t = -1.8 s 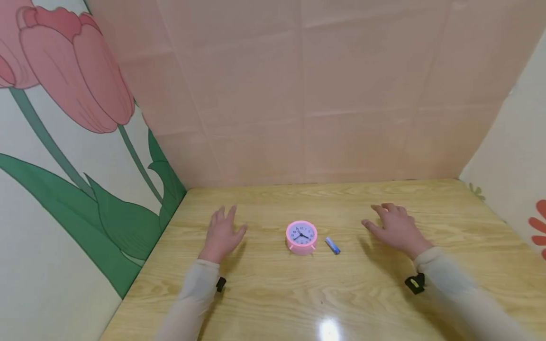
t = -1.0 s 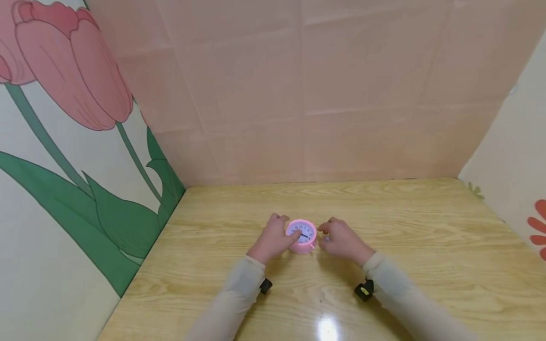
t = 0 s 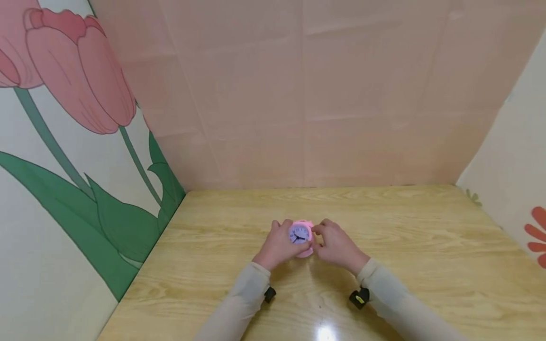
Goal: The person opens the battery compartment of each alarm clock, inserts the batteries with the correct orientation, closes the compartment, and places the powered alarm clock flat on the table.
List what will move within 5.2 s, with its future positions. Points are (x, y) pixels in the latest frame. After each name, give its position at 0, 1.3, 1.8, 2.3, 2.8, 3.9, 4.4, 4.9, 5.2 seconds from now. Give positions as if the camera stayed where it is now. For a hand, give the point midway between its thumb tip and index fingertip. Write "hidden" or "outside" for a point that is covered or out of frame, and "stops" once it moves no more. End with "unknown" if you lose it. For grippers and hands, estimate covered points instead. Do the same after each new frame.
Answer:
left hand: (314, 235) (307, 228) (308, 224) (305, 224) (296, 233) (299, 240) stops
right hand: (322, 238) (313, 244) (309, 244) (305, 244) (298, 245) (309, 248) (311, 248) (314, 246) (314, 245)

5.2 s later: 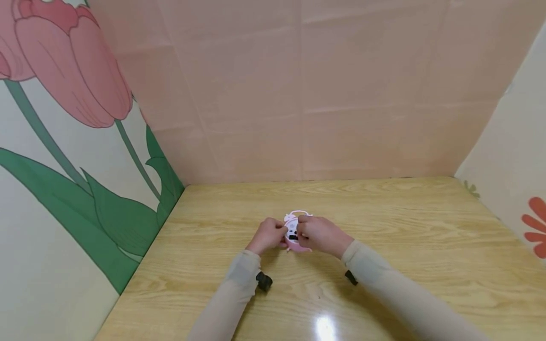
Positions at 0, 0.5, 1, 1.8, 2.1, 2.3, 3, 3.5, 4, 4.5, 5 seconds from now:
blue battery: hidden (331, 242) (331, 242) (330, 244) (325, 234) (323, 226) (305, 226) (304, 234) hidden hidden hidden
white battery cover: (293, 233) (328, 222) (330, 228) hidden hidden hidden hidden hidden hidden hidden hidden
right hand: (313, 238) (338, 225) (346, 232) (334, 239) (332, 236) (331, 226) (313, 228) (312, 237) (310, 235) (318, 222) (318, 225)

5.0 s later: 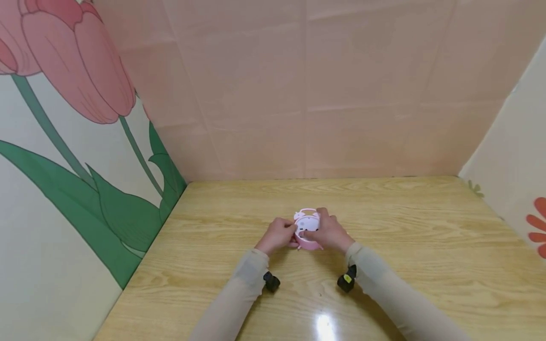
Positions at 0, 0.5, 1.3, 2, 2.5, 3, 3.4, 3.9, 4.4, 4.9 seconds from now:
white battery cover: hidden hidden (335, 226) (336, 226) (326, 226) (307, 234) stops
right hand: (320, 223) (324, 222) (348, 231) (347, 226) (334, 227) (321, 239) (321, 238) (320, 238) (324, 226) (327, 228)

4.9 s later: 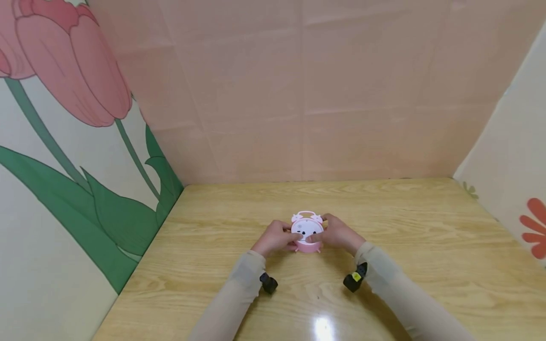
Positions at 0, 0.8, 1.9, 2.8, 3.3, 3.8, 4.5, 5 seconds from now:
left hand: (312, 237) (310, 234) (305, 234) (304, 221) (305, 223) (303, 222) (302, 219) (304, 224)
right hand: (323, 230) (325, 232) (321, 222) (308, 227) (314, 234) (315, 235) (316, 232) (320, 230)

